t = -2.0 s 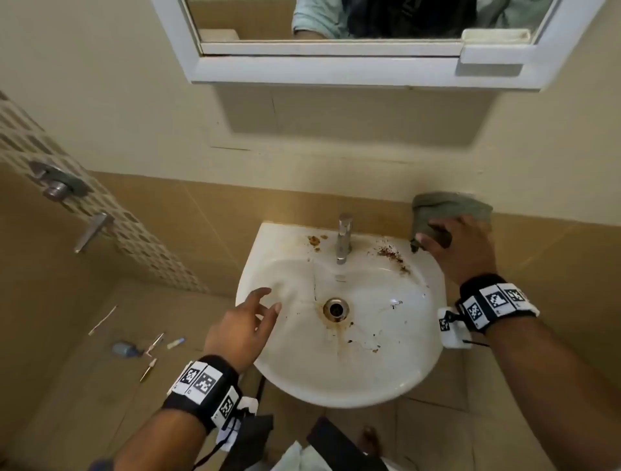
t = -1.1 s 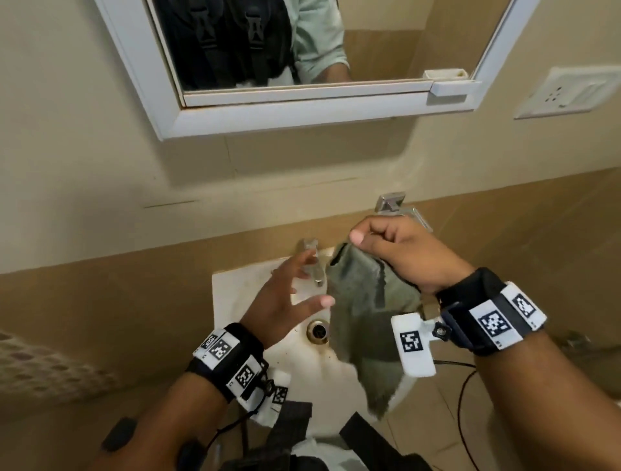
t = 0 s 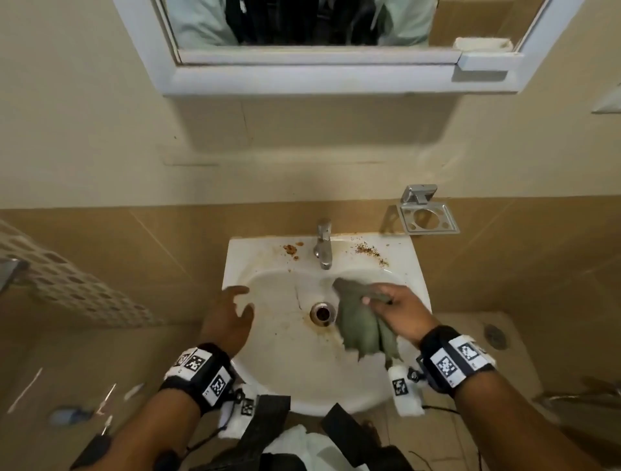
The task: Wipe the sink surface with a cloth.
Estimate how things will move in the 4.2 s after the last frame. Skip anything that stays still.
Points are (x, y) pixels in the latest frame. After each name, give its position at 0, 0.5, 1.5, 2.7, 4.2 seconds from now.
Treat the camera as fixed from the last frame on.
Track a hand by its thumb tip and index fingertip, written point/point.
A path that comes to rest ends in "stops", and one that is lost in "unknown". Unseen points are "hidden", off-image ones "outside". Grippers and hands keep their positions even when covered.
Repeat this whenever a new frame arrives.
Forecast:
grey-green cloth: (363, 320) (394, 263) (356, 392) (286, 381) (402, 326)
left hand: (252, 305)/(250, 294) (241, 322)/(223, 312) (233, 316)/(213, 306) (232, 313)/(216, 307) (233, 313)/(218, 310)
right hand: (366, 298)/(357, 297) (399, 288)/(395, 269) (364, 412)/(350, 387) (292, 411)/(270, 386) (391, 346)/(396, 339)

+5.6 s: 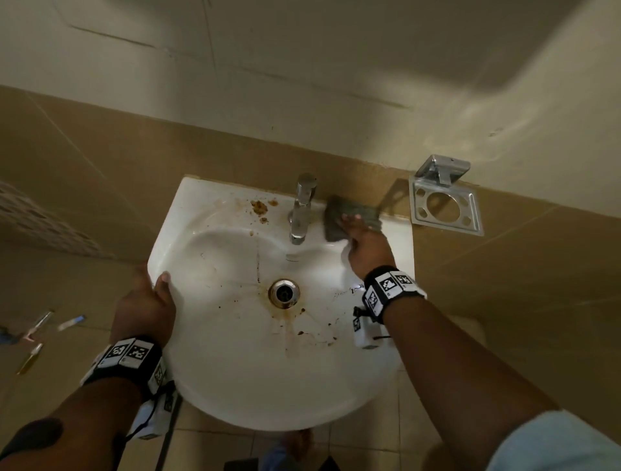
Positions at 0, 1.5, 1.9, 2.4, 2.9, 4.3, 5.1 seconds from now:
grey-green cloth: (349, 218) (366, 215) (364, 223) (333, 223) (391, 326) (331, 393) (157, 276)
left hand: (163, 276)/(148, 269) (166, 274)/(150, 267) (166, 274)/(150, 269) (166, 274)/(149, 269) (166, 275)/(148, 268) (161, 273)/(151, 265) (131, 329)/(154, 289)
right hand: (352, 241)/(339, 216) (366, 234)/(357, 211) (377, 244)/(356, 226) (347, 241)/(324, 219) (407, 363)/(382, 338) (334, 444)/(314, 409) (169, 287)/(177, 264)

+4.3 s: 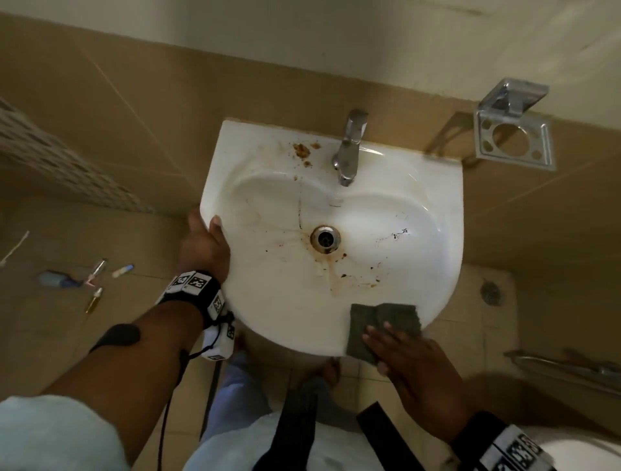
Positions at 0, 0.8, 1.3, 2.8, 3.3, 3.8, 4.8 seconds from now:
grey-green cloth: (380, 326) (213, 219) (231, 131) (196, 242) (304, 142) (310, 157) (337, 232)
left hand: (215, 217)/(203, 210) (197, 266)/(213, 230) (232, 165)/(228, 134) (191, 202)/(189, 223) (323, 161)/(319, 156) (304, 179)/(331, 160) (315, 226)/(341, 224)
right hand: (384, 368)/(365, 339) (224, 230)/(228, 209) (381, 313)/(429, 307) (455, 277)/(451, 275) (459, 268)/(450, 273) (455, 272)/(454, 274) (334, 233)/(352, 206)

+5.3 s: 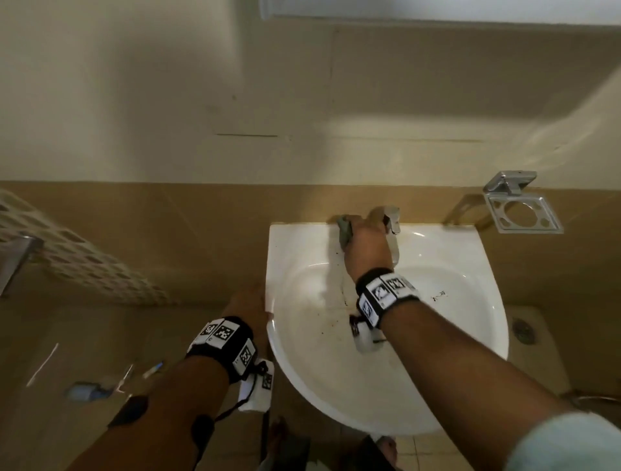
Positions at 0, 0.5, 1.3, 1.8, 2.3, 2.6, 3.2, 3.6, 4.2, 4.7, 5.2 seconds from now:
grey-green cloth: (347, 231) (344, 240) (287, 237) (272, 243) (321, 233) (265, 298) (272, 291) (304, 388) (528, 339) (424, 243) (444, 263)
left hand: (272, 314)/(260, 291) (274, 314)/(271, 305) (275, 310)/(268, 305) (275, 310)/(270, 305) (242, 308)/(245, 318) (222, 290)/(226, 304) (220, 306)/(228, 315) (265, 315)/(258, 315) (291, 324)/(268, 313) (284, 333)/(255, 319) (285, 331)/(256, 323)
right hand: (356, 238)/(342, 224) (343, 254)/(345, 249) (295, 245)/(282, 232) (269, 252)/(261, 244) (330, 239)/(322, 226) (265, 294)/(256, 287) (280, 296)/(264, 292) (304, 410)/(292, 405) (544, 332)/(514, 328) (441, 245)/(417, 238) (457, 262)/(439, 258)

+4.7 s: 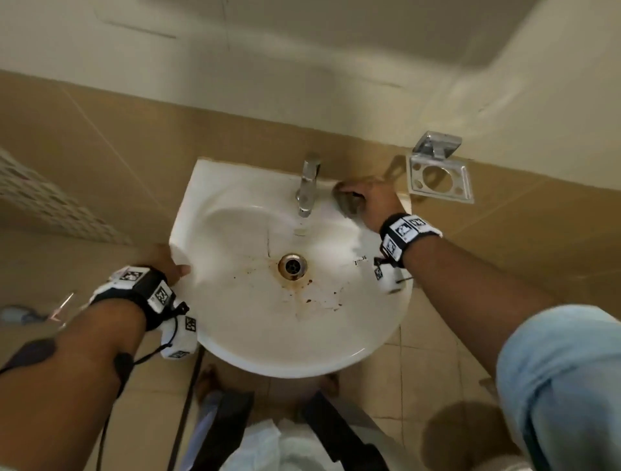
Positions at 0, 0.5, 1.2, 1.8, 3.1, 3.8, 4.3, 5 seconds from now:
grey-green cloth: (346, 199) (367, 225) (313, 214) (259, 187) (223, 206) (222, 247) (325, 338) (310, 304)
left hand: (188, 268)/(163, 251) (189, 267)/(162, 255) (187, 263)/(162, 254) (190, 266)/(170, 261) (193, 265)/(183, 262) (189, 265)/(185, 260) (195, 263)/(180, 259) (192, 267)/(174, 266)
right hand: (361, 203)/(341, 194) (378, 226)/(363, 220) (309, 232)/(299, 213) (259, 195)/(260, 173) (227, 216)/(210, 202) (217, 235)/(222, 231) (327, 336)/(321, 337) (322, 313)/(313, 300)

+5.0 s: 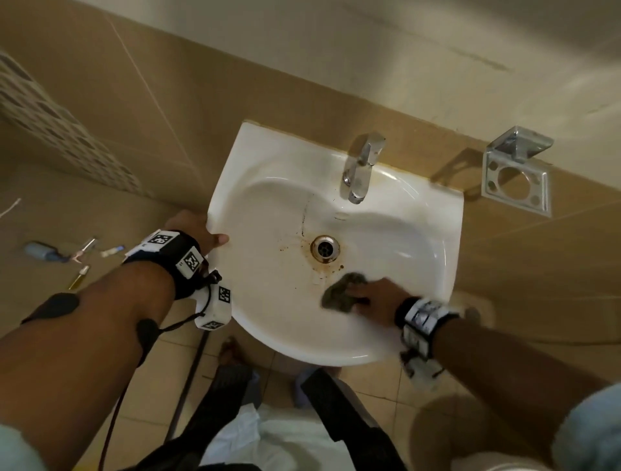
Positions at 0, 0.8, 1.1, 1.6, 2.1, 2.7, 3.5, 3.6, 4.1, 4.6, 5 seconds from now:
grey-green cloth: (343, 292) (286, 287) (329, 284) (268, 281) (360, 314) (267, 309) (235, 298) (257, 336) (369, 274) (317, 223) (266, 254)
left hand: (227, 238)/(208, 234) (226, 236)/(210, 224) (228, 238)/(210, 228) (229, 234)/(208, 226) (229, 232)/(203, 219) (229, 233)/(206, 221) (229, 234)/(208, 223) (229, 234)/(210, 225) (229, 234)/(213, 230) stops
right hand: (355, 303)/(345, 288) (299, 293)/(291, 282) (350, 277)/(326, 274) (272, 293)/(273, 289) (375, 315)/(364, 311) (268, 327)/(268, 308) (244, 319)/(236, 298) (276, 355)/(257, 341) (375, 261)/(368, 253) (293, 235)/(319, 228) (286, 272)/(270, 249)

